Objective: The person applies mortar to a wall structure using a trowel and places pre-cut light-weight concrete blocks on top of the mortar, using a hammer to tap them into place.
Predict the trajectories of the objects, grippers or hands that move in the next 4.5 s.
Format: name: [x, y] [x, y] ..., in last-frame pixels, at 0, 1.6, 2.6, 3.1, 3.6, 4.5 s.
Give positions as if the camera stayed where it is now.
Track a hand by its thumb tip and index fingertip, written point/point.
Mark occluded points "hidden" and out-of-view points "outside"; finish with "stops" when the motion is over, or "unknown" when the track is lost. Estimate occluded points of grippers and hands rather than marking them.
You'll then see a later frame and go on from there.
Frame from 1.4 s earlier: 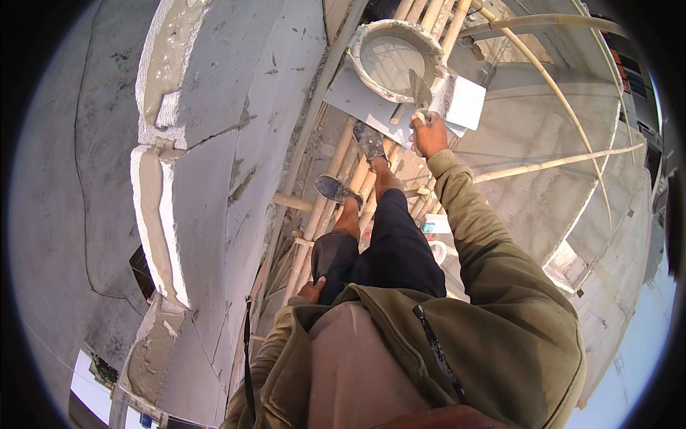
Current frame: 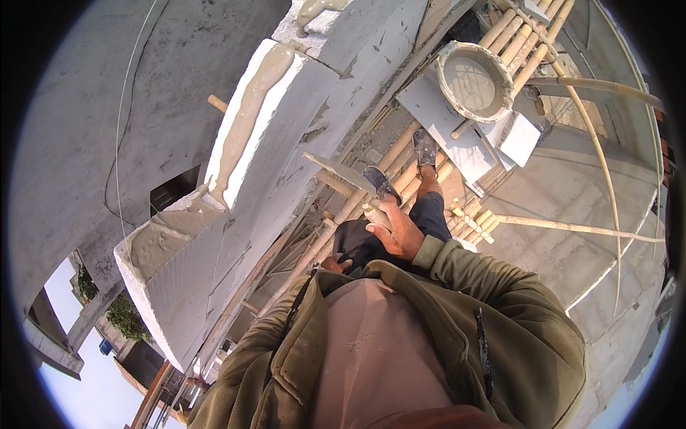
mortar trowel: [352, 184] [497, 101] stops
white lightweight concrete block: [448, 129] [451, 136] [492, 220] hidden hidden [212, 16]
left hand: [353, 262]/[340, 254] [416, 94]/[408, 86] [423, 143]/[405, 119] unknown
right hand: [374, 226]/[379, 202] [467, 165]/[484, 154] [504, 254]/[518, 221] unknown

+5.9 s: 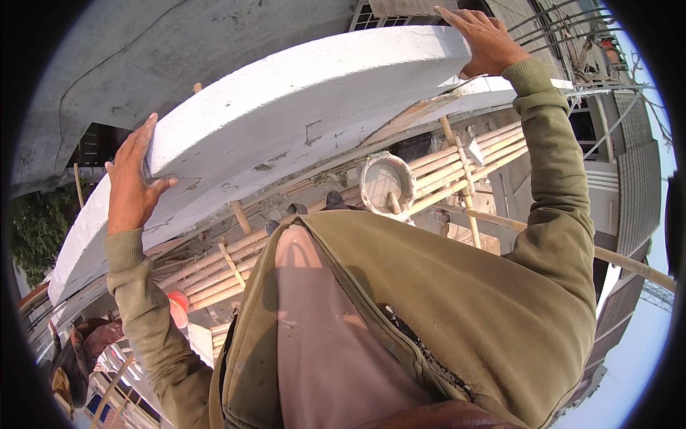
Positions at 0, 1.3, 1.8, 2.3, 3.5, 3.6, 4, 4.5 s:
white lightweight concrete block: [300, 97] [333, 52] [333, 52] [333, 52] [319, 99] [317, 98] [318, 99] [324, 97]
wooden-handled hatchet hammer: hidden [376, 244] [363, 234] [401, 231] [445, 128] [444, 127] [459, 129] [481, 110]
left hand: [164, 186]/[154, 120] [227, 264]/[226, 255] [230, 258]/[225, 250] [264, 246]/[260, 241] [182, 177]/[167, 119] [182, 177]/[167, 119] [182, 177]/[166, 120] [187, 171]/[175, 113]
right hand: [466, 71]/[443, 11] [375, 251]/[374, 256] [350, 219]/[356, 218] [385, 240]/[396, 247] [451, 135]/[440, 137] [450, 134]/[440, 136] [467, 135]/[459, 134] [489, 123]/[479, 116]

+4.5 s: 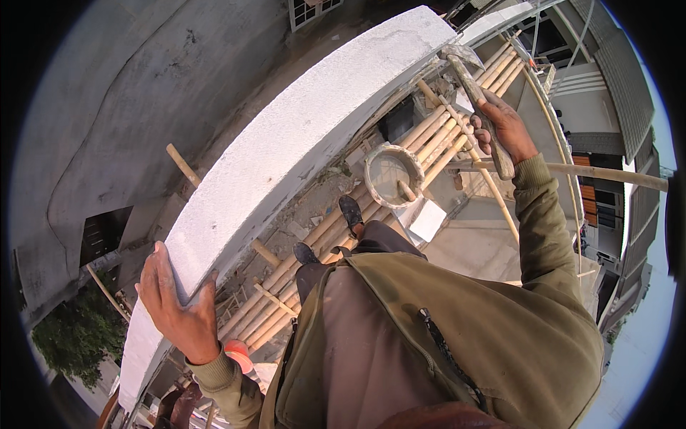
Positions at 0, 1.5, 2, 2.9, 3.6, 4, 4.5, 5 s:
white lightweight concrete block: [300, 134] [261, 147] [277, 155] [291, 139] [281, 143] [287, 135] [282, 138] [269, 144]
wooden-handled hatchet hammer: [469, 88] [287, 223] [341, 207] [484, 74] [477, 12] [469, 14] [449, 23] [415, 46]
left hand: [204, 280]/[162, 243] [188, 293]/[149, 259] [186, 303]/[155, 261] [186, 303]/[153, 261] [186, 297]/[153, 258] [187, 298]/[153, 258] [186, 298]/[153, 259] [190, 291]/[155, 254]
right hand: [483, 104]/[470, 96] [324, 211]/[289, 204] [370, 223]/[358, 203] [488, 106]/[491, 82] [497, 41]/[495, 17] [511, 32]/[494, 19] [487, 40]/[473, 20] [457, 82]/[462, 31]

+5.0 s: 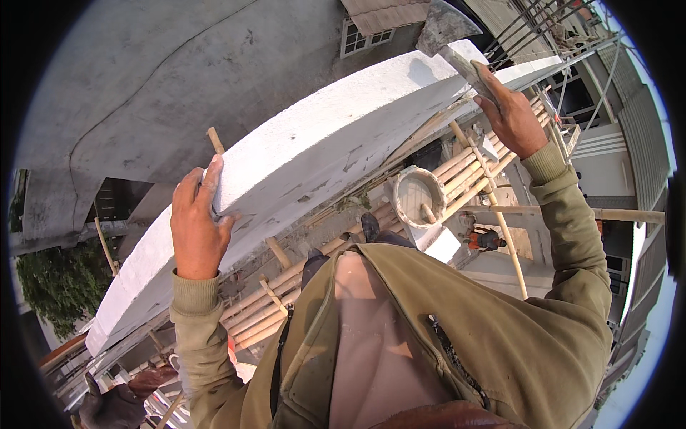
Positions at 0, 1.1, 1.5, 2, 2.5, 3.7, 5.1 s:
white lightweight concrete block: [332, 123] [357, 102] [345, 99] stops
wooden-handled hatchet hammer: [461, 62] [264, 161] [442, 228] [425, 300] [466, 261] [505, 218] [538, 188]
left hand: [228, 218]/[219, 159] [230, 206]/[218, 153] [245, 200]/[237, 161] [333, 225]/[335, 225] [351, 193]/[355, 188] [474, 109]/[453, 94] [461, 69]/[452, 72]
right hand: [486, 85]/[491, 52] [328, 177]/[313, 140] [415, 237]/[428, 228] [414, 311]/[417, 315] [455, 273]/[457, 278] [502, 228]/[505, 233] [538, 194]/[538, 198]

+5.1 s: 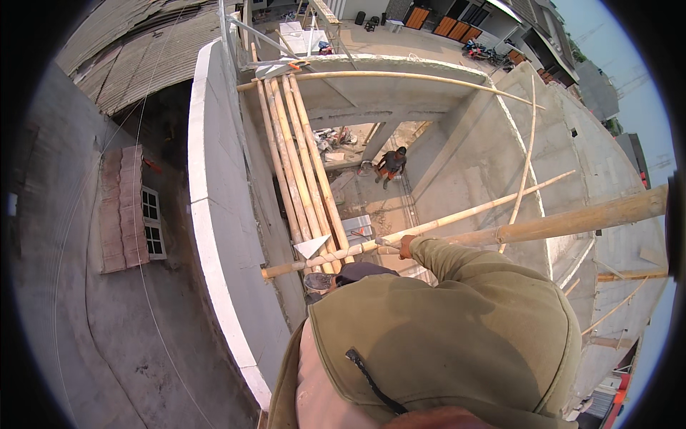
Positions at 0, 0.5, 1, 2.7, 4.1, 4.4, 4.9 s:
mortar trowel: [366, 394] [366, 394] [366, 394] [366, 394] [339, 388] [340, 387] [256, 385]
wooden-handled hatchet hammer: [388, 243] [325, 168] hidden [365, 366] stops
left hand: [234, 394]/[236, 395] [257, 411]/[258, 406] [386, 282]/[388, 280] [348, 292]/[352, 305] [345, 288]/[354, 301] [346, 281]/[356, 291] [384, 263]/[387, 254]
right hand: [397, 258]/[401, 249] [334, 179]/[339, 170] [270, 189]/[266, 187] [340, 413]/[329, 412] [344, 389]/[341, 384] [334, 389]/[335, 385] [262, 377]/[255, 380]

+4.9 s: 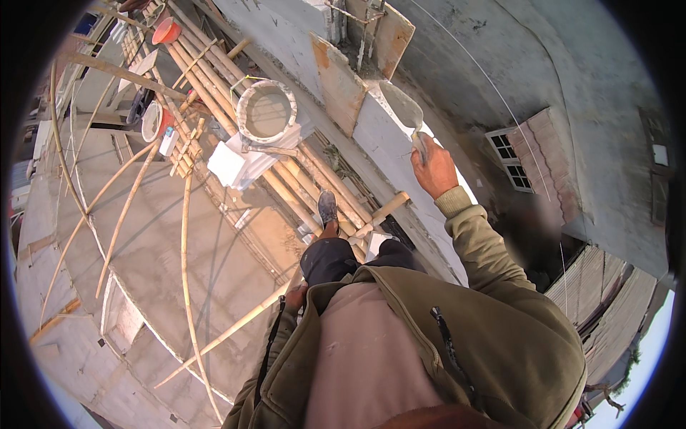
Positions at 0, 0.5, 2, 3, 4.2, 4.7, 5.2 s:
mortar trowel: [408, 118] [428, 150] [290, 122] [460, 184] [286, 119] [487, 226] [489, 244]
left hand: [307, 281]/[306, 285] [312, 278]/[309, 277] [344, 259]/[323, 241] [340, 271]/[328, 267] [347, 269]/[328, 254] [336, 281]/[328, 269] [332, 287]/[324, 284]
right hand: [416, 150]/[420, 137] [428, 163]/[434, 150] [312, 137]/[313, 138] [454, 198]/[461, 184] [302, 140]/[305, 135] [480, 261]/[488, 245] [477, 252]/[486, 239]

